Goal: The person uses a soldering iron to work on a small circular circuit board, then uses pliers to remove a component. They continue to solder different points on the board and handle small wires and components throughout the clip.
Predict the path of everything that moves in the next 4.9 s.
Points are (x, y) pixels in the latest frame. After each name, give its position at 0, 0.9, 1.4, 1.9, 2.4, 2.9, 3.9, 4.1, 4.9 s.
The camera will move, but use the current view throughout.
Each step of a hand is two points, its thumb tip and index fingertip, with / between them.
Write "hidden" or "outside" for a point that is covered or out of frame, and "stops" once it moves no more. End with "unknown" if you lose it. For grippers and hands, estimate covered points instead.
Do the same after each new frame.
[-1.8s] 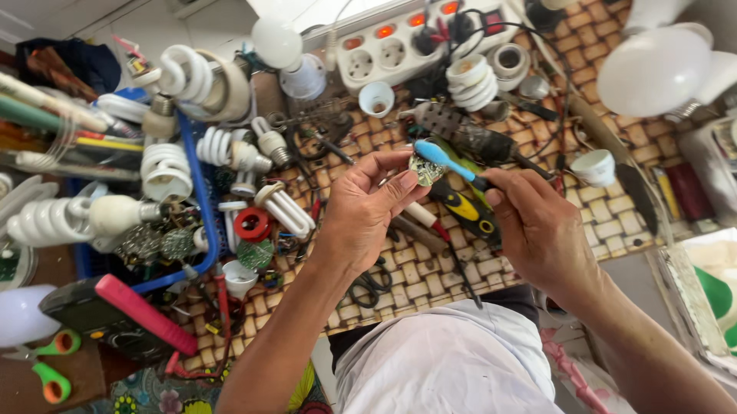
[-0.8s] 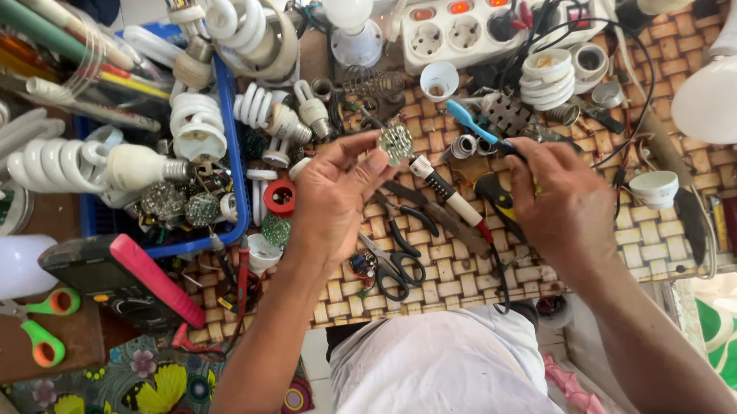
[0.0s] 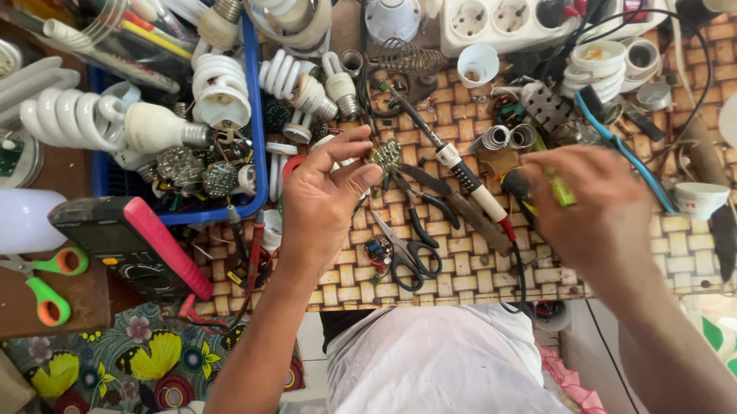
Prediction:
small round circuit board: (386, 156) (359, 182) (357, 180) (359, 177) (358, 181) (360, 185) (384, 168) (395, 151) (410, 125)
soldering iron: (451, 159) (501, 177) (482, 198) (479, 200) (474, 199) (478, 194) (501, 175) (509, 161) (524, 143)
lime green utility cutter: (558, 187) (512, 156) (512, 156) (512, 156) (512, 156) (512, 156) hidden hidden hidden
left hand: (379, 170)/(369, 149) (365, 201)/(344, 179) (346, 191)/(347, 166) (348, 189)/(349, 166) (344, 189)/(348, 170) (349, 188)/(350, 172) (376, 165)/(376, 154) (386, 151)/(386, 141) (399, 120)/(405, 110)
right hand: (526, 168)/(529, 160) (498, 195)/(517, 171) (474, 216)/(501, 191) (472, 216)/(495, 191) (466, 212)/(490, 191) (466, 215)/(493, 187) (491, 191)/(521, 169) (499, 179)/(528, 157) (513, 159)/(536, 137)

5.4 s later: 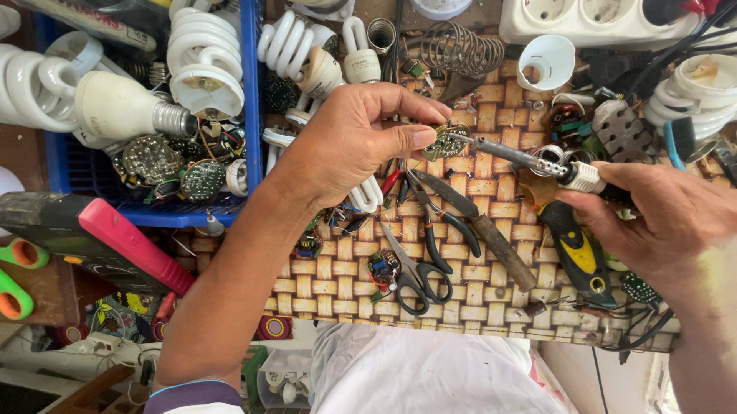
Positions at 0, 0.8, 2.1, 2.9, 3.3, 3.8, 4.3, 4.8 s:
small round circuit board: (447, 141) (447, 147) (450, 139) (446, 144) (438, 142) (419, 130) (428, 133) (429, 128)
soldering iron: (582, 177) (582, 181) (595, 187) (578, 184) (574, 179) (556, 156) stops
left hand: (434, 137)/(442, 122) (434, 144)/(437, 132) (437, 127)/(456, 114) (433, 125)/(454, 119) (424, 124)/(443, 116) (403, 113)/(418, 107) (411, 118)/(425, 109) (412, 115)/(423, 101)
right hand: (563, 194)/(604, 172) (562, 198)/(606, 177) (575, 204)/(619, 181) (562, 202)/(598, 182) (560, 198)/(598, 175) (542, 181)/(580, 159) stops

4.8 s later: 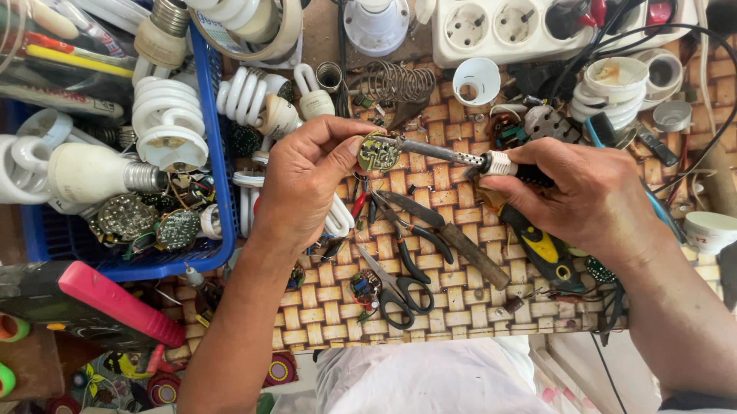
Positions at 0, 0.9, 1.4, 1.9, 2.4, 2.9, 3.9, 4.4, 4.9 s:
small round circuit board: (379, 152) (379, 155) (379, 158) (380, 159) (374, 159) (375, 158) (366, 157) (367, 168) (370, 172)
soldering iron: (499, 164) (501, 165) (500, 166) (501, 166) (498, 166) (498, 165) (512, 164) (477, 181) (463, 183)
left hand: (362, 143)/(370, 129) (363, 144)/(372, 133) (363, 146)/(371, 138) (361, 146)/(369, 141) (355, 143)/(365, 141) (356, 144)/(365, 140) (346, 143)/(351, 140) (353, 170)/(357, 166) (351, 169)/(368, 155)
right hand: (490, 185)/(515, 162) (492, 188)/(519, 164) (494, 185)/(521, 165) (493, 185)/(522, 163) (492, 190)/(520, 162) (493, 185)/(522, 161) (498, 186)/(535, 161) (471, 195)/(488, 171) (457, 194)/(465, 173)

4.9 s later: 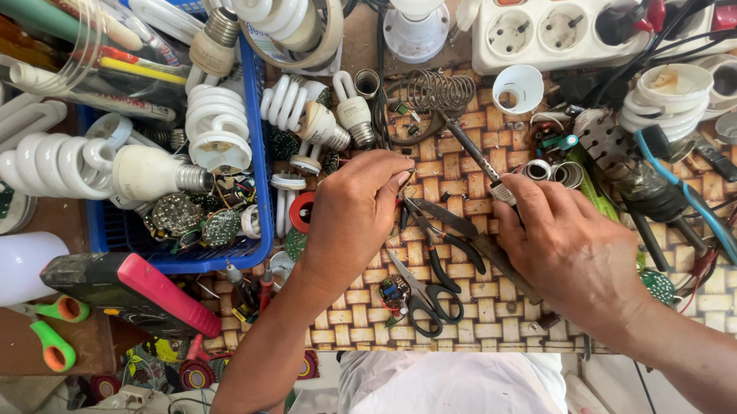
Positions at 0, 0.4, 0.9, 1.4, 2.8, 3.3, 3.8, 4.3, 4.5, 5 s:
black-handled needle-nose pliers: (438, 239) (438, 239) (438, 239) (438, 239) (438, 239) (438, 239) (444, 235) (445, 237) (445, 235) (475, 231)
small green capacitor: hidden hidden hidden hidden hidden hidden (429, 180) (428, 216) (422, 216) (383, 197)
left hand: (391, 175)/(409, 162) (411, 172)/(418, 162) (437, 188)/(433, 212) (424, 172)/(428, 165) (414, 125)/(397, 120) (416, 124)/(400, 115) (426, 187)/(426, 169) (423, 226)/(422, 204) (420, 227)/(417, 209) (378, 206)/(378, 189)
right hand: (497, 204)/(507, 182) (488, 202)/(511, 187) (492, 202)/(513, 187) (502, 193)/(525, 180) (506, 203)/(529, 192) (500, 211)/(521, 196) (477, 254)/(485, 233) (460, 244)/(467, 230) (455, 248)/(457, 221) (493, 250)/(501, 239)

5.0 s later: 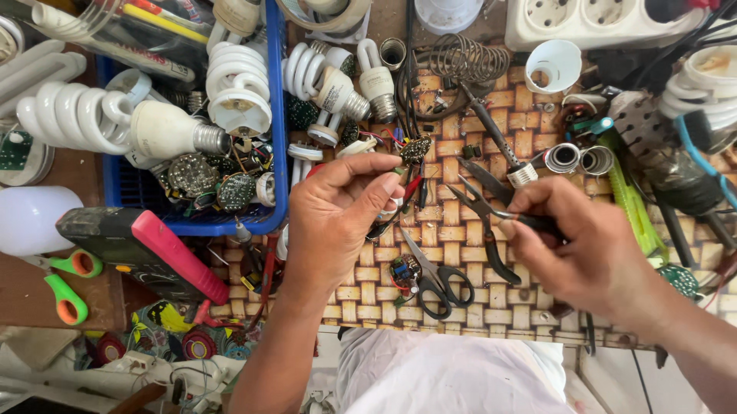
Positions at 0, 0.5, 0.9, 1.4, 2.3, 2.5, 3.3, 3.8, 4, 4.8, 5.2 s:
black-handled needle-nose pliers: (489, 214) (551, 194) (521, 198) (521, 196) (557, 183) (527, 194) (528, 209) (560, 191) (590, 176) (523, 200) (520, 202)
small green capacitor: (400, 171) (440, 189) (449, 178) (463, 180) (469, 186) (471, 189) (477, 207) (494, 196) (474, 189) (466, 184) (464, 187)
left hand: (394, 179)/(395, 163) (433, 198)/(433, 183) (443, 187)/(445, 174) (458, 191)/(457, 178) (461, 197)/(462, 180) (463, 196)/(465, 180) (466, 213)/(473, 201) (480, 204)/(487, 189) (463, 201)/(463, 188) (454, 193)/(453, 179) (455, 199)/(452, 185)
right hand: (507, 233)/(517, 223) (541, 208)/(556, 196) (516, 203)/(547, 220) (513, 204)/(533, 217) (542, 190)/(549, 209) (522, 203)/(538, 214) (522, 214)/(554, 221) (555, 188)/(544, 211) (575, 178)/(560, 195) (516, 207)/(530, 209) (513, 210)/(528, 214)

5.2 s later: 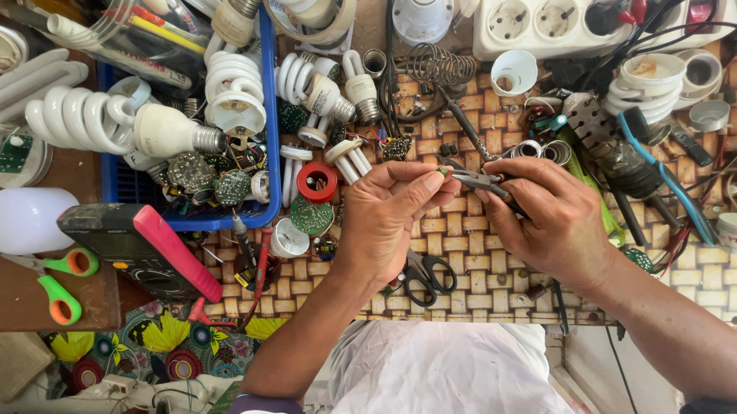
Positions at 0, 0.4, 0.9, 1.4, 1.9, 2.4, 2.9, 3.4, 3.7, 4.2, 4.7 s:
black-handled needle-nose pliers: (492, 185) (492, 183) (492, 182) (493, 183) (501, 172) (471, 201) (454, 222) stops
wooden-handled knife: (475, 173) (475, 173) (475, 173) (475, 173) (475, 173) (475, 173) (484, 192) (486, 197) (484, 170) (470, 176) (476, 178)
small green capacitor: (442, 171) (441, 170) (442, 172) (442, 176) (433, 171) (412, 170) (409, 178) (409, 181) (424, 183) hidden hidden
left hand: (435, 183)/(431, 171) (436, 180)/(431, 172) (438, 183)/(432, 173) (438, 186)/(435, 181) (429, 179)/(424, 165) (405, 179)/(406, 169) (409, 184)/(412, 167) (407, 184)/(413, 171) (424, 188)/(427, 170) (439, 191)/(444, 179) (447, 198)/(451, 183)
right hand: (485, 191)/(499, 195) (485, 188)/(500, 198) (482, 190)/(501, 194) (484, 194)/(513, 205) (498, 192)/(515, 203) (469, 223)/(483, 219) (476, 218)/(484, 187) (480, 219)/(481, 186) (486, 202)/(476, 167) (465, 209)/(454, 170) (469, 211)/(463, 173)

